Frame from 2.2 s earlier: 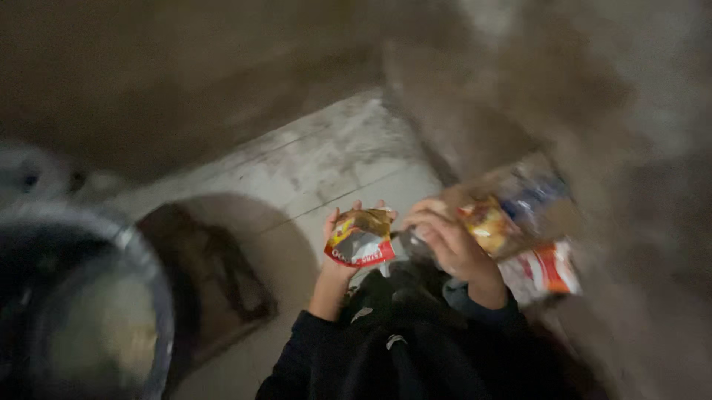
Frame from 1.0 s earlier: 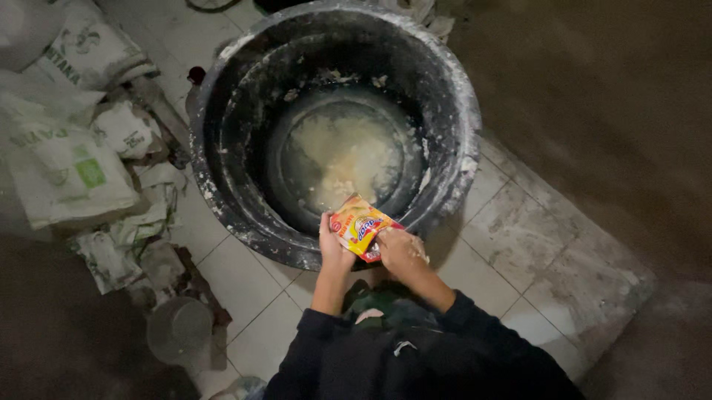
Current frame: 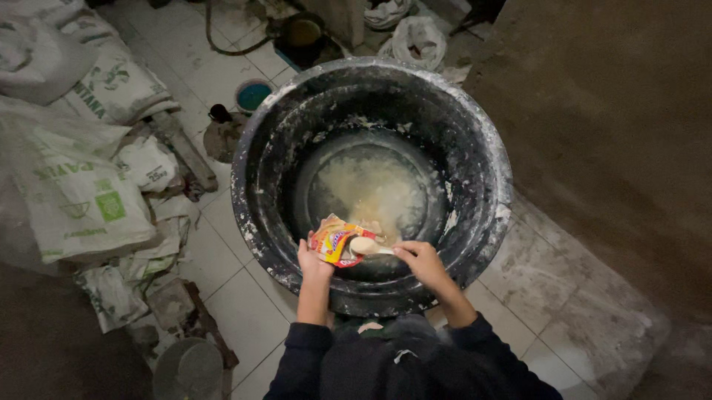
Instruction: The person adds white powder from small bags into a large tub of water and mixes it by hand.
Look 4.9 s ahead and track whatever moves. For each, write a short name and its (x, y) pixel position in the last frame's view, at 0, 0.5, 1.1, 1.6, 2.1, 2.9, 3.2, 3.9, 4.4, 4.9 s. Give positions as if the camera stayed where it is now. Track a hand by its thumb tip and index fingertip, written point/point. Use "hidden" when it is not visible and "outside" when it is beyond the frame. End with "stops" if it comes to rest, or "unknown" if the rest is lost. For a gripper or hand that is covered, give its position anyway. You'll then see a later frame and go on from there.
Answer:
opened yellow and red seasoning packet: (340, 242) (342, 243) (354, 247) (353, 246) (339, 245) (345, 244) (361, 254) (358, 242) stops
small white spoon: (373, 248) (413, 229) (391, 246) (376, 258) (386, 238) (355, 241) (364, 248) hidden hidden hidden
left hand: (302, 240)/(314, 230) (303, 239)/(314, 231) (314, 237)/(327, 232) (312, 237)/(326, 230) (299, 243)/(309, 233) (322, 244)/(336, 229) (335, 248)/(352, 236) (318, 241)/(330, 232) (322, 241)/(331, 231) (322, 240)/(331, 225)
right hand: (397, 250)/(396, 246) (425, 236)/(426, 238) (367, 269)/(368, 265) (381, 257)/(379, 255) (410, 245)/(407, 242) (375, 263)/(371, 251) (380, 259)/(370, 246) (375, 268)/(371, 255) (374, 266)/(375, 263) (379, 262)/(380, 258)

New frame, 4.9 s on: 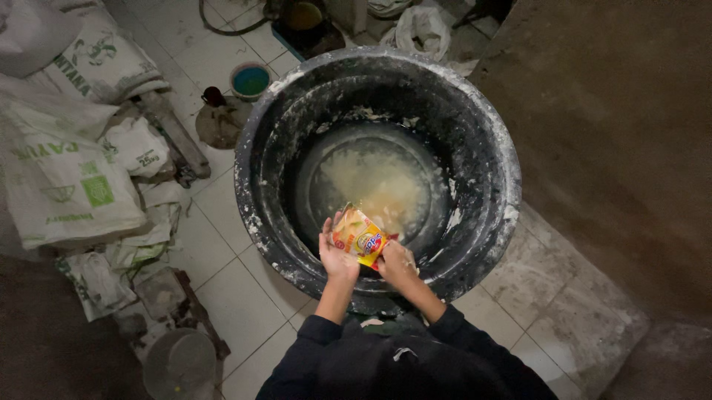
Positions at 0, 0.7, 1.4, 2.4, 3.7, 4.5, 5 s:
opened yellow and red seasoning packet: (360, 237) (355, 239) (341, 235) (360, 239) (333, 235) (358, 241) (354, 239)
small white spoon: hidden (378, 247) (430, 219) hidden (410, 209) (387, 236) (376, 249)
left hand: (322, 234)/(331, 219) (313, 235)/(321, 220) (301, 239)/(308, 221) (319, 234)/(331, 218) (316, 233)/(327, 215) (320, 240)/(335, 224) (311, 235)/(323, 219)
right hand: (379, 257)/(379, 252) (383, 244)/(375, 239) (442, 231)/(437, 221) (370, 265)/(368, 254) (426, 231)/(422, 217) (371, 257)/(371, 255) (378, 247)/(374, 246)

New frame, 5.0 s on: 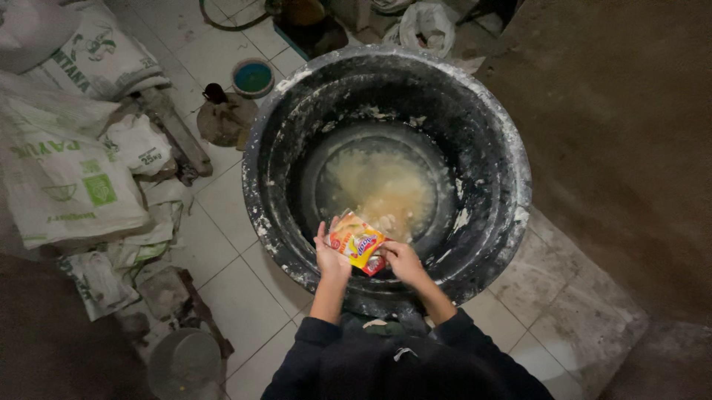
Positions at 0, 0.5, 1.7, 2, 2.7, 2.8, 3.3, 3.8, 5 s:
opened yellow and red seasoning packet: (357, 242) (350, 239) (406, 289) (490, 331) outside outside outside outside hidden
small white spoon: (379, 252) (397, 231) (408, 289) (500, 340) hidden hidden hidden outside hidden
left hand: (314, 237)/(326, 221) (309, 240)/(322, 223) (381, 260)/(396, 260) (454, 294)/(462, 300) (433, 337)/(426, 338) (428, 330)/(421, 331) (447, 316)/(448, 315) (464, 325)/(465, 326) (275, 282)/(287, 273)
right hand: (382, 251)/(378, 249) (418, 235)/(412, 231) (414, 317)/(430, 290) (503, 366)/(514, 360) outside outside outside outside (333, 287)/(335, 284)

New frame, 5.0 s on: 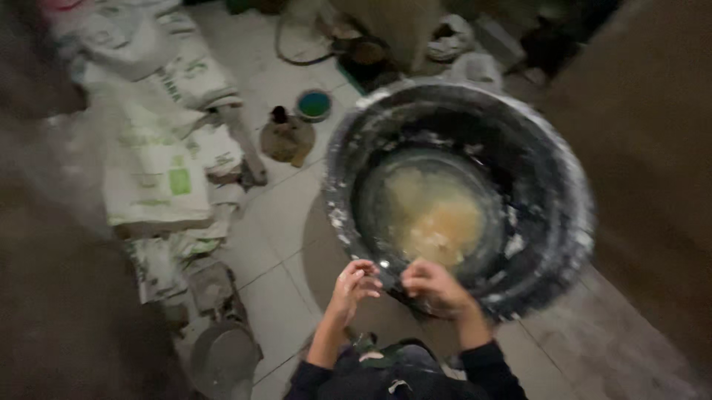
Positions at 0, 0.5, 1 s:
left hand: (359, 271)/(368, 265) (283, 254)/(287, 254) unknown
right hand: (412, 281)/(413, 280) (429, 220)/(435, 220) (353, 173)/(352, 170)

